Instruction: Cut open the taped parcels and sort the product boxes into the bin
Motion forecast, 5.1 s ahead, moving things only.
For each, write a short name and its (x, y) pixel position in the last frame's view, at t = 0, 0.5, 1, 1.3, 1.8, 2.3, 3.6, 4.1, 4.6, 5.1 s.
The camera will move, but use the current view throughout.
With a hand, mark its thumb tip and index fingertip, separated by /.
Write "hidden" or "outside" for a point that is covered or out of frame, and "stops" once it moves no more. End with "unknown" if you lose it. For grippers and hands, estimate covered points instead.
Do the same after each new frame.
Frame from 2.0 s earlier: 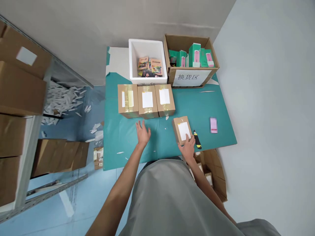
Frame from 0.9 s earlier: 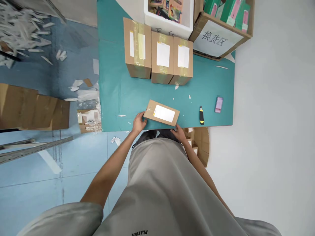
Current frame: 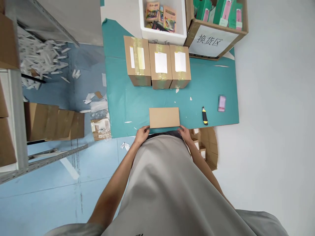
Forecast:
small cardboard parcel with white label: (164, 117) (164, 120) (164, 119) (164, 118) (163, 116) (164, 117) (176, 119) (158, 117) (145, 120) (162, 118)
left hand: (149, 129)/(152, 127) (148, 119)/(149, 118) (149, 127)/(150, 121) (150, 120)/(149, 119) (148, 127)/(150, 124) (145, 115)/(146, 116) (180, 134)/(180, 123) (142, 121)/(141, 119) (131, 122)/(133, 126) (150, 120)/(147, 118)
right hand: (177, 127)/(176, 124) (179, 120)/(177, 118) (175, 125)/(175, 121) (177, 119)/(176, 119) (176, 124)/(174, 123) (179, 116)/(178, 117) unknown

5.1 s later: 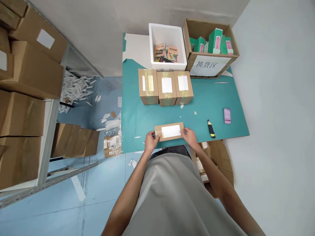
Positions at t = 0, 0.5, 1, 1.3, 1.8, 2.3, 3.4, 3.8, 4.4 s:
yellow-taped cardboard box: (148, 86) (148, 86) (148, 86) (148, 86) (148, 86) (148, 86) (158, 89) (166, 85) (169, 87)
yellow-taped cardboard box: (167, 87) (167, 87) (167, 87) (167, 87) (167, 87) (167, 87) (176, 87) (185, 83) (185, 83)
yellow-taped cardboard box: (183, 87) (183, 87) (183, 87) (183, 87) (183, 87) (183, 87) (192, 84) (201, 81) (201, 81)
left hand: (158, 134)/(155, 132) (155, 140)/(156, 137) (156, 135)/(155, 132) (156, 125)/(156, 121) (155, 133)/(153, 129) (155, 136)/(151, 130) (155, 97)/(149, 98) (165, 94)/(159, 96) (167, 129)/(155, 123)
right hand: (180, 131)/(181, 129) (182, 138)/(182, 137) (182, 133)/(182, 130) (179, 122)/(179, 119) (181, 131)/(181, 127) (181, 133)/(182, 128) (192, 95)/(193, 94) (198, 106)/(203, 103) (205, 128)/(206, 127)

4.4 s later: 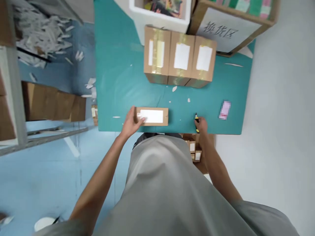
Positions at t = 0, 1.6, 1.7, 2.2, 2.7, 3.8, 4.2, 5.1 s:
yellow and black utility knife: (197, 122) (136, 124) (136, 124) (143, 122) (150, 121) (141, 121) (148, 121) (191, 121)
left hand: (144, 119)/(133, 107) (138, 128)/(140, 111) (139, 127)/(140, 111) (139, 127)/(139, 111) (139, 125)/(139, 110) (138, 125)/(138, 110) stops
right hand: (193, 121)/(195, 119) (139, 125)/(140, 120) (139, 125)/(140, 121) unknown

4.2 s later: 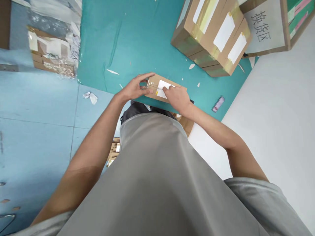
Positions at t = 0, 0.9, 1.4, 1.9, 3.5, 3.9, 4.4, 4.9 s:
small cardboard parcel with white label: (165, 90) (163, 90) (164, 91) (166, 91) (178, 90) (187, 93) stops
yellow and black utility knife: (170, 93) (201, 106) (183, 101) (185, 100) (199, 101) (202, 99) (180, 101) (178, 99)
left hand: (153, 94)/(155, 74) (153, 91)/(150, 73) (154, 92)/(151, 73) (158, 88)/(154, 75) (167, 94)/(168, 83) (178, 87)/(177, 82) stops
right hand: (170, 93)/(167, 92) (196, 105)/(194, 104) (182, 101)/(177, 97) (187, 103)/(179, 97) (193, 93)/(192, 94) (197, 96)/(198, 93) (180, 102)/(179, 95) (179, 101)/(179, 96)

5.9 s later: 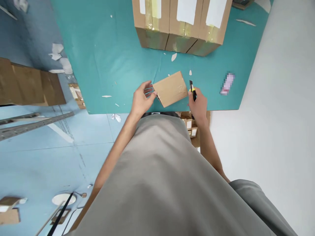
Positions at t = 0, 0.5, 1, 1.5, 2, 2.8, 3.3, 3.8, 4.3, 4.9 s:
small cardboard parcel with white label: (170, 89) (170, 88) (169, 88) (168, 88) (168, 89) (169, 90) (169, 90) (160, 92) (157, 93) (170, 91)
yellow and black utility knife: (193, 92) (188, 96) (184, 95) (183, 93) (184, 95) (184, 102) (186, 99) (182, 98) (179, 97) (165, 94)
left hand: (160, 91)/(154, 81) (184, 102)/(187, 89) (181, 97)/(186, 87) (183, 96)/(183, 90) (181, 96)/(183, 91) (181, 98)/(184, 91) (180, 98)/(182, 91) (162, 102)/(163, 91) (144, 99)/(139, 90) (155, 98)/(155, 87)
right hand: (189, 90)/(189, 88) (188, 97)/(186, 89) (185, 96)/(182, 87) (180, 98)/(182, 85) (184, 100)/(185, 90) (183, 104)/(185, 93) (185, 104)/(187, 95) unknown

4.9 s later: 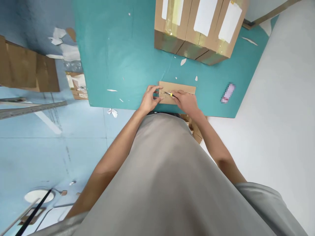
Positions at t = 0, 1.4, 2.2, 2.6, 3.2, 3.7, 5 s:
small cardboard parcel with white label: (177, 94) (174, 94) (163, 94) (176, 94) stops
yellow and black utility knife: (172, 96) (209, 98) (187, 101) (195, 96) (172, 102) (172, 103) (171, 113)
left hand: (161, 98)/(162, 88) (162, 97)/(159, 88) (144, 95)/(140, 83) unknown
right hand: (175, 97)/(171, 92) (206, 100)/(199, 99) (179, 96)/(184, 102) (188, 95)/(192, 101) (172, 104)/(172, 100) (170, 104)/(170, 99) (173, 118)/(171, 109)

